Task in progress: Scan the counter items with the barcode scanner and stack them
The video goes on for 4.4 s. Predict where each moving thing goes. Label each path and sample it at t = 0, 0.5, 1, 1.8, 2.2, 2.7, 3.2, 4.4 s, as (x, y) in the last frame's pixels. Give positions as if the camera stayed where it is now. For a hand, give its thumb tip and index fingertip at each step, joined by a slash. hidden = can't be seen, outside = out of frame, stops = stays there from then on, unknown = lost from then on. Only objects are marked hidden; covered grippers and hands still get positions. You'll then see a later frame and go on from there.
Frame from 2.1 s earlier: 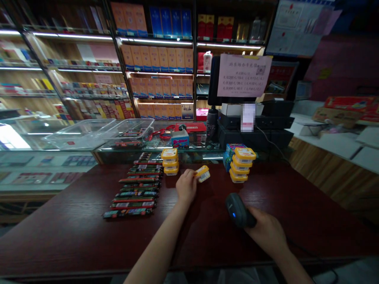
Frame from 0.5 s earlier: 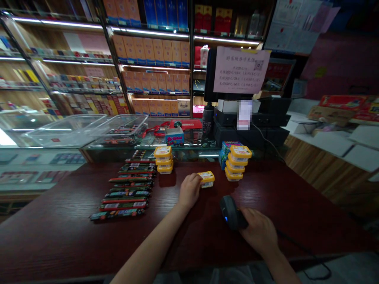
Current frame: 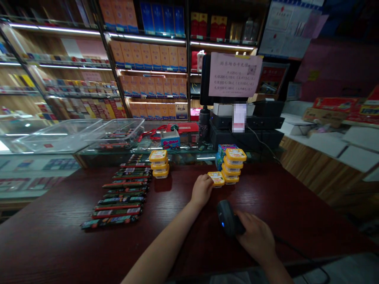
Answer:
black handheld barcode scanner: (228, 219) (229, 220) (228, 219) (227, 216) (218, 218) (222, 218) (226, 219) (226, 219)
small yellow-lidded tub: (216, 179) (211, 187) stops
small yellow-lidded tub: (158, 156) (158, 156) (158, 158) (191, 181) (190, 183) (190, 183) (204, 175) (216, 174)
left hand: (212, 185)/(214, 186) (184, 175)/(186, 171) (150, 163)/(154, 161) (185, 186)/(185, 185) (185, 189)/(185, 188) (185, 188)/(185, 187) (198, 182)/(200, 179) (218, 187)/(212, 171)
right hand: (241, 226)/(233, 214) (240, 228)/(234, 216) (239, 227)/(234, 216) (230, 230)/(227, 214) (217, 234)/(216, 220) (228, 230)/(224, 217) (238, 225)/(232, 215) (240, 226)/(232, 213)

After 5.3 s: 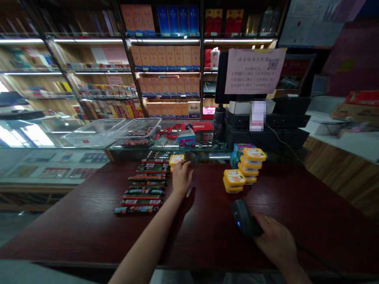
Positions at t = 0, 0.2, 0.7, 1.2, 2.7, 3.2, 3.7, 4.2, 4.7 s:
black handheld barcode scanner: (244, 218) (244, 218) (243, 218) (237, 213) (242, 215) (242, 215) (243, 217) (243, 217) (239, 215)
small yellow-lidded tub: (176, 159) (178, 161) (188, 161) (206, 179) (237, 167) (237, 168) stops
small yellow-lidded tub: (172, 169) (172, 169) (172, 169) (172, 169) (172, 169) (172, 169) (172, 169) (179, 167) (196, 180)
left hand: (193, 171)/(192, 163) (173, 167)/(175, 162) (182, 166)/(183, 163) (199, 184)/(199, 181) (232, 175)/(236, 173) (233, 178)/(235, 175) (204, 177)/(206, 171) (175, 171)/(177, 170) (190, 184)/(192, 183)
right hand: (256, 227)/(250, 215) (255, 227)/(250, 215) (256, 225)/(250, 214) (236, 227)/(235, 214) (253, 223)/(248, 211) (254, 223)/(248, 211) (255, 224)/(248, 213) (255, 225)/(249, 214) (248, 227)/(242, 214)

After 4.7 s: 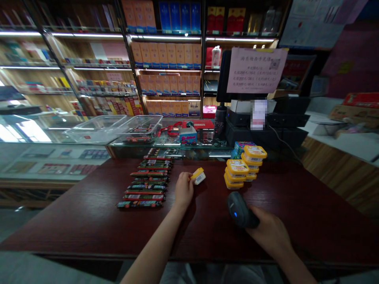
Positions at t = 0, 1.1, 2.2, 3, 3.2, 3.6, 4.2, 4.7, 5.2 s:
black handheld barcode scanner: (240, 210) (236, 209) (238, 209) (240, 209) (240, 210) (241, 211) (242, 212) (238, 212) (226, 222)
small yellow-lidded tub: (198, 176) (197, 175) (239, 158) stops
dark wrapped sausage stick: (140, 204) (140, 204) (140, 204) (140, 204) (140, 204) (140, 204) (154, 212) (189, 202) (189, 200)
left hand: (192, 180)/(194, 179) (191, 180)/(194, 177) (237, 170)/(230, 150) (225, 169)/(219, 158) (205, 176)/(203, 167) (156, 194)/(159, 193) (141, 213)/(147, 207) (178, 207)/(178, 207) (183, 208)/(183, 207)
right hand: (248, 220)/(243, 209) (247, 217)/(241, 204) (250, 216)/(244, 205) (251, 217)/(245, 206) (251, 219)/(246, 207) (250, 219)/(248, 208) (249, 220)/(249, 209) (246, 221)/(244, 211) (222, 241)/(223, 231)

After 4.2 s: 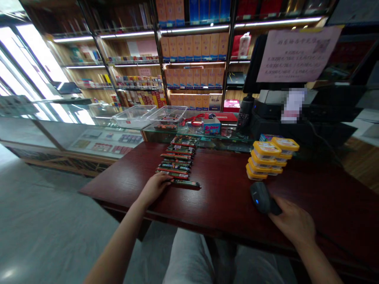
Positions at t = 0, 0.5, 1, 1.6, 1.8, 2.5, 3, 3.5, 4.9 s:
black handheld barcode scanner: (262, 198) (258, 197) (247, 200) (250, 196) (250, 196) (249, 195) (249, 194) (250, 197) (247, 190)
dark wrapped sausage stick: (181, 184) (211, 180) (211, 179) (212, 177) (216, 169) (232, 151) stops
dark wrapped sausage stick: (175, 176) (175, 176) (175, 176) (175, 176) (175, 176) (175, 176) (175, 176) (175, 176) (216, 168)
left hand: (170, 183)/(175, 180) (201, 184)/(201, 184) (205, 186)/(204, 185) (204, 183)/(205, 182) (208, 173)/(207, 174) (221, 154)/(224, 151) (222, 159)/(224, 154) (195, 168)/(199, 165) (209, 176)/(209, 173)
right hand: (270, 206)/(270, 196) (267, 206)/(264, 197) (243, 214)/(244, 208) (257, 207)/(253, 199) (261, 204)/(256, 195) (259, 203)/(254, 192) (261, 203)/(255, 193) (259, 205)/(256, 196) (244, 202)/(245, 198)

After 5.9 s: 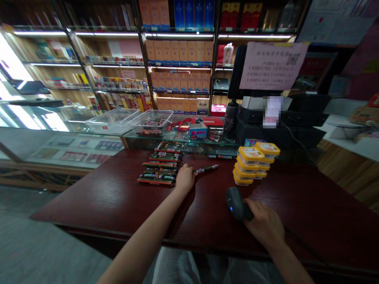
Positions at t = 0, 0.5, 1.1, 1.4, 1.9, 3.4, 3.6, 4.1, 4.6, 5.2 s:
black handheld barcode scanner: (237, 204) (238, 201) (239, 201) (240, 202) (240, 203) (231, 203) (229, 204) (229, 202) (230, 204) (233, 204)
dark wrapped sausage stick: (203, 170) (217, 158) (220, 160) stops
dark wrapped sausage stick: (155, 182) (155, 182) (155, 182) (155, 182) (156, 184) (201, 181) (200, 182) (196, 180) (196, 179) (205, 167)
left hand: (196, 174)/(194, 175) (206, 167)/(207, 159) (211, 170)/(211, 162) (199, 173)/(202, 170) (138, 188)/(144, 182) (192, 184)/(191, 182) (191, 187)/(191, 185) (190, 187)/(193, 184) (191, 188)/(192, 185) (197, 172)/(195, 172)
right hand: (248, 212)/(244, 202) (248, 209)/(244, 201) (249, 210)/(244, 200) (249, 211)/(245, 202) (247, 211)/(246, 203) (234, 215)/(233, 207) (230, 215)/(230, 207) (225, 217)/(226, 211) (232, 215)/(231, 209) (243, 212)/(239, 202)

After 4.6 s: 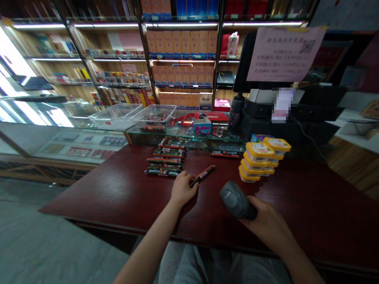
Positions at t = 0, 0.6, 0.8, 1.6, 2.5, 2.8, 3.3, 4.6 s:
dark wrapped sausage stick: (202, 175) (211, 163) (220, 158) (225, 158) stops
dark wrapped sausage stick: (162, 173) (162, 173) (162, 173) (165, 174) (190, 160) (205, 166) (206, 166) (212, 163)
left hand: (196, 183)/(197, 181) (201, 168)/(200, 168) (207, 161)/(208, 159) (162, 170)/(166, 168) (182, 171)/(184, 171) (197, 172)/(199, 173) (196, 173)/(199, 175) (203, 165)/(199, 165)
right hand: (240, 212)/(239, 205) (250, 208)/(246, 199) (250, 208)/(244, 198) (251, 208)/(246, 200) (250, 211)/(246, 201) (245, 213)/(244, 199) (234, 210)/(235, 204) (248, 206)/(243, 196)

